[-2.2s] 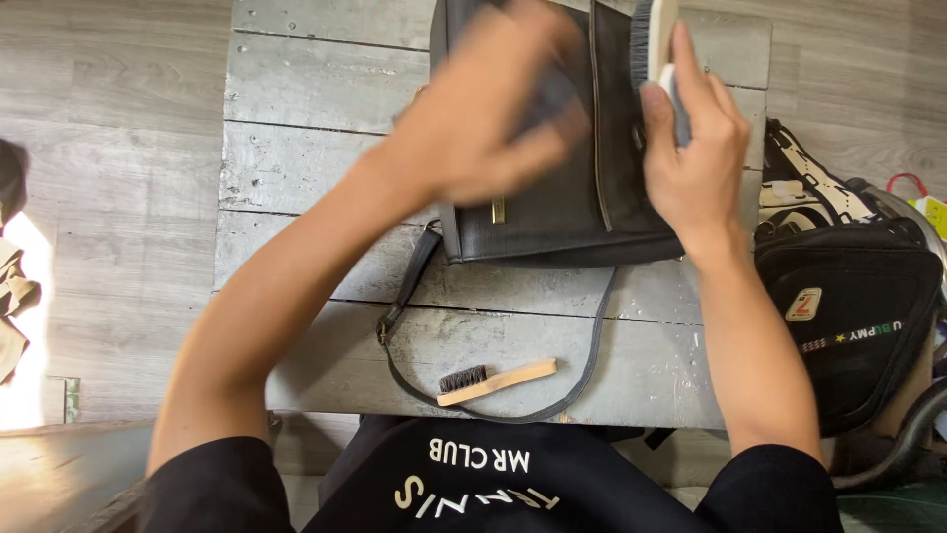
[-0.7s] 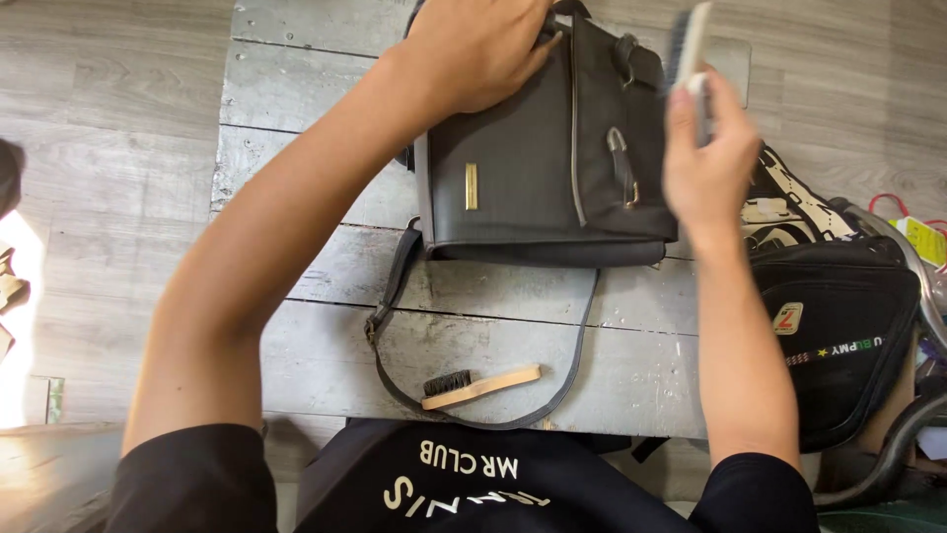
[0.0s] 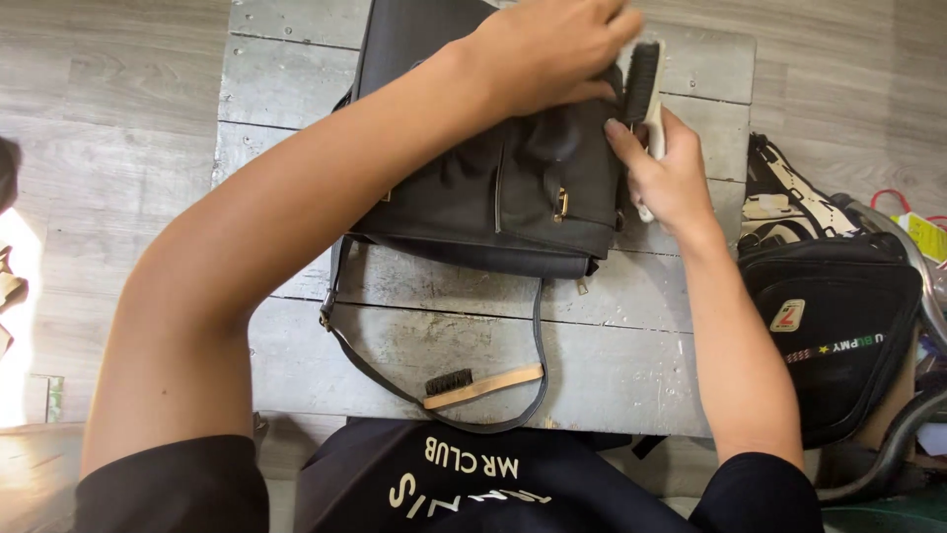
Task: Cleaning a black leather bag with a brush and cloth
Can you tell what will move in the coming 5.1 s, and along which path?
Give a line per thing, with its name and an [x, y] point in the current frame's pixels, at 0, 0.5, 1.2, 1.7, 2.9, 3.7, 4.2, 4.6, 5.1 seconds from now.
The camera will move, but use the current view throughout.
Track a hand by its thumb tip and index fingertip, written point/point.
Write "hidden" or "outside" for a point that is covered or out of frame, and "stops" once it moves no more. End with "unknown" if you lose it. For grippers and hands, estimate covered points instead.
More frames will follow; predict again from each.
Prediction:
black leather bag: [485, 148] [481, 145] [477, 135] [466, 138] [477, 141] [467, 143] stops
dark blue-grey cloth: [533, 130] [534, 131] [443, 135] [441, 137] [566, 62] [530, 105] [433, 82] stops
white brush with grey grip: [647, 107] [636, 109] [544, 159] [543, 102] [630, 127] [619, 124] [557, 208] [574, 179] [608, 178]
left hand: [612, 110]/[616, 55] [555, 159]/[570, 130] [473, 146]/[452, 110] [463, 148]/[443, 109] [551, 83]/[564, 19] [535, 130]/[536, 72] [446, 107]/[434, 56] stops
right hand: [609, 124]/[624, 132] [601, 134]/[627, 143] [560, 175]/[546, 123] [551, 139]/[536, 98] [624, 146]/[645, 104] [614, 146]/[633, 101] [561, 237]/[560, 183] [576, 209]/[579, 153] [610, 202]/[611, 155]

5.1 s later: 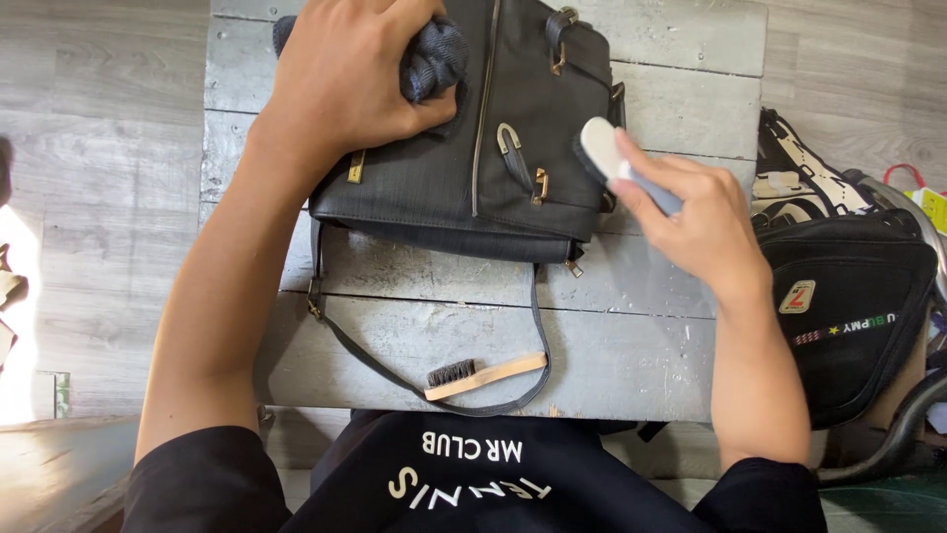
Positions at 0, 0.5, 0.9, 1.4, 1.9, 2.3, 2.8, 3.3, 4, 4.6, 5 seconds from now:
black leather bag: [468, 126] [465, 127] [467, 126] [465, 127] [463, 130] [461, 124] [462, 123] [463, 119] [467, 121] [467, 118] [458, 107]
dark blue-grey cloth: [434, 59] [435, 61] [437, 63] [435, 61] [437, 65] [434, 59] [440, 65] [441, 64] [444, 64] [443, 63] [470, 137]
white brush with grey grip: [616, 163] [588, 228] [616, 196] [577, 214] [558, 210] [543, 168] [528, 222] [533, 175] [536, 211] [607, 204] [605, 126]
left hand: [445, 88]/[433, 31] [448, 90]/[429, 28] [449, 91]/[429, 30] [448, 91]/[427, 31] [446, 93]/[429, 31] [444, 88]/[427, 26] [451, 94]/[429, 19] [451, 93]/[426, 22] [454, 90]/[433, 25] [453, 92]/[429, 25] [570, 210]/[610, 200]
right hand: [618, 188]/[619, 138] [596, 254]/[581, 203] [623, 222]/[612, 173] [588, 233]/[575, 191] [569, 232]/[556, 182] [550, 184]/[551, 140] [540, 246]/[529, 193] [536, 204]/[538, 148] [543, 231]/[539, 184] [614, 221]/[601, 178] [611, 158]/[622, 100]

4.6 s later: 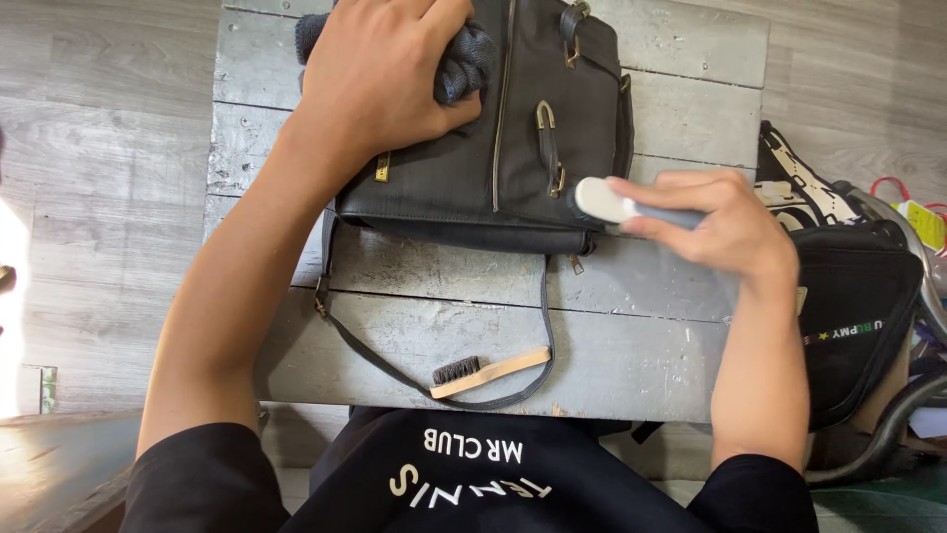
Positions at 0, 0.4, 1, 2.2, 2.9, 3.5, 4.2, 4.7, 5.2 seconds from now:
black leather bag: [485, 118] [474, 107] [458, 109] [427, 110] [456, 159] [467, 157] [464, 151] stops
dark blue-grey cloth: [463, 64] [486, 138] [467, 131] [319, 36] [389, 72] [452, 60] stops
white brush with grey grip: [618, 206] [617, 130] [584, 124] [562, 177] [563, 202] [531, 217] [530, 159] [516, 210] [511, 216]
left hand: [472, 92]/[452, 26] [583, 211]/[622, 202] [596, 199]/[592, 186] outside [429, 59]/[406, 33] [458, 96]/[480, 7] [455, 95]/[471, 24] [454, 93]/[469, 16] [453, 91]/[468, 16]
right hand: [625, 223]/[613, 180] [621, 162]/[635, 104] [587, 170]/[603, 113] [571, 198]/[567, 157] [571, 225]/[561, 190] [544, 234]/[529, 197] [539, 204]/[534, 130] [534, 236]/[506, 178] [525, 240]/[511, 193]

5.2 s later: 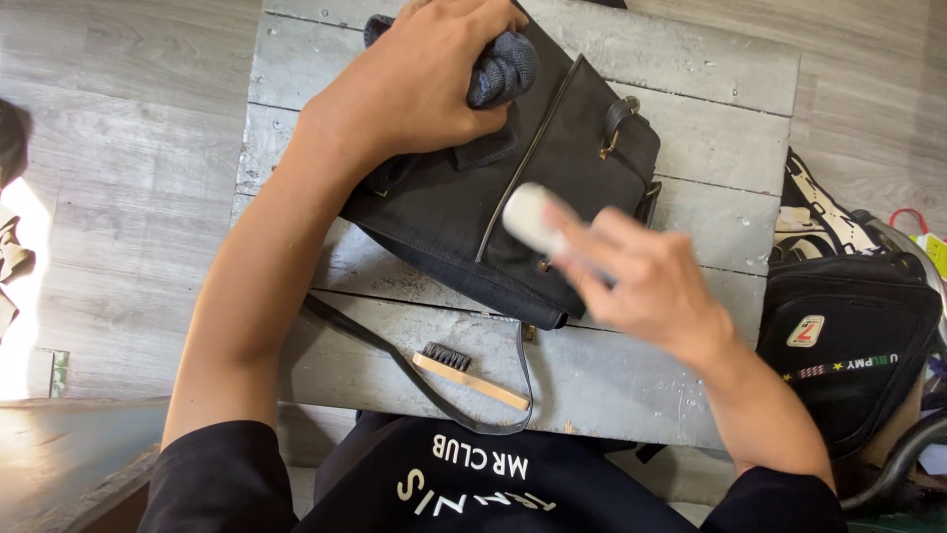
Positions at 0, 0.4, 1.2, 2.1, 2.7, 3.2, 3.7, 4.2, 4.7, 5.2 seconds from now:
white brush with grey grip: [547, 232] [551, 257] [574, 238] [559, 234] [570, 215] [550, 247] [552, 235] [569, 215] [592, 185] [551, 231]
left hand: [500, 106]/[521, 34] [505, 108]/[514, 38] [510, 105]/[513, 36] [506, 102]/[501, 46] [505, 101]/[503, 46] [504, 101]/[504, 43] [507, 107]/[509, 42] [511, 108]/[516, 34] stops
right hand: [559, 256]/[551, 210] [569, 278]/[548, 241] [590, 258]/[571, 222] [573, 256]/[560, 213] [579, 234]/[574, 188] [561, 275]/[552, 229] [561, 265]/[557, 217] [579, 242]/[577, 194] [595, 215]/[604, 162] [562, 260]/[557, 214]

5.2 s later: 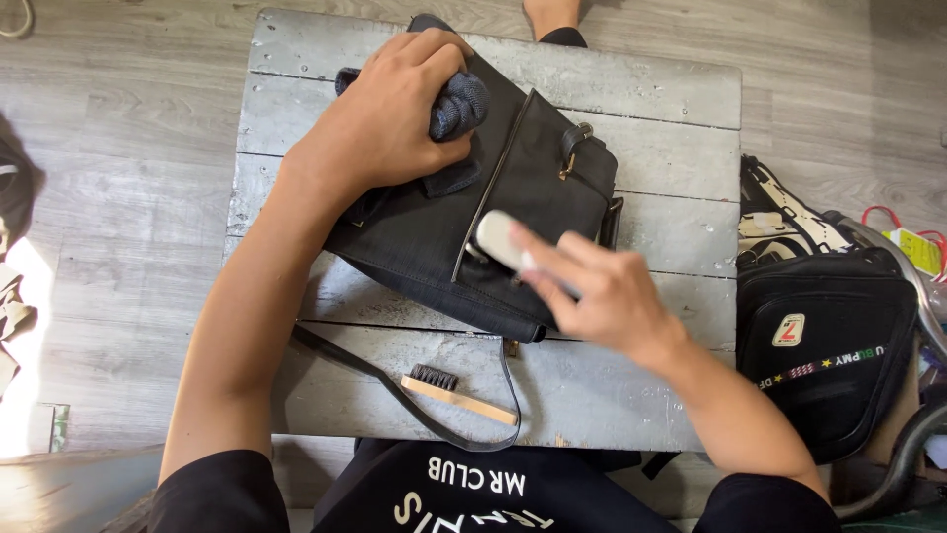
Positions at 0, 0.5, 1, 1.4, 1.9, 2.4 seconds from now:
white brush with grey grip: [513, 250] [563, 181] [509, 249] [520, 241] [566, 178] [584, 166]
left hand: [464, 141]/[461, 80] [464, 140]/[463, 83] [464, 141]/[464, 83] [466, 142]/[466, 80] [464, 140]/[460, 86] [471, 131]/[438, 75]
right hand: [528, 276]/[516, 235] [572, 205]/[570, 160] [523, 267]/[510, 230] [534, 267]/[523, 225] [574, 204]/[572, 159] [584, 188]/[598, 141]

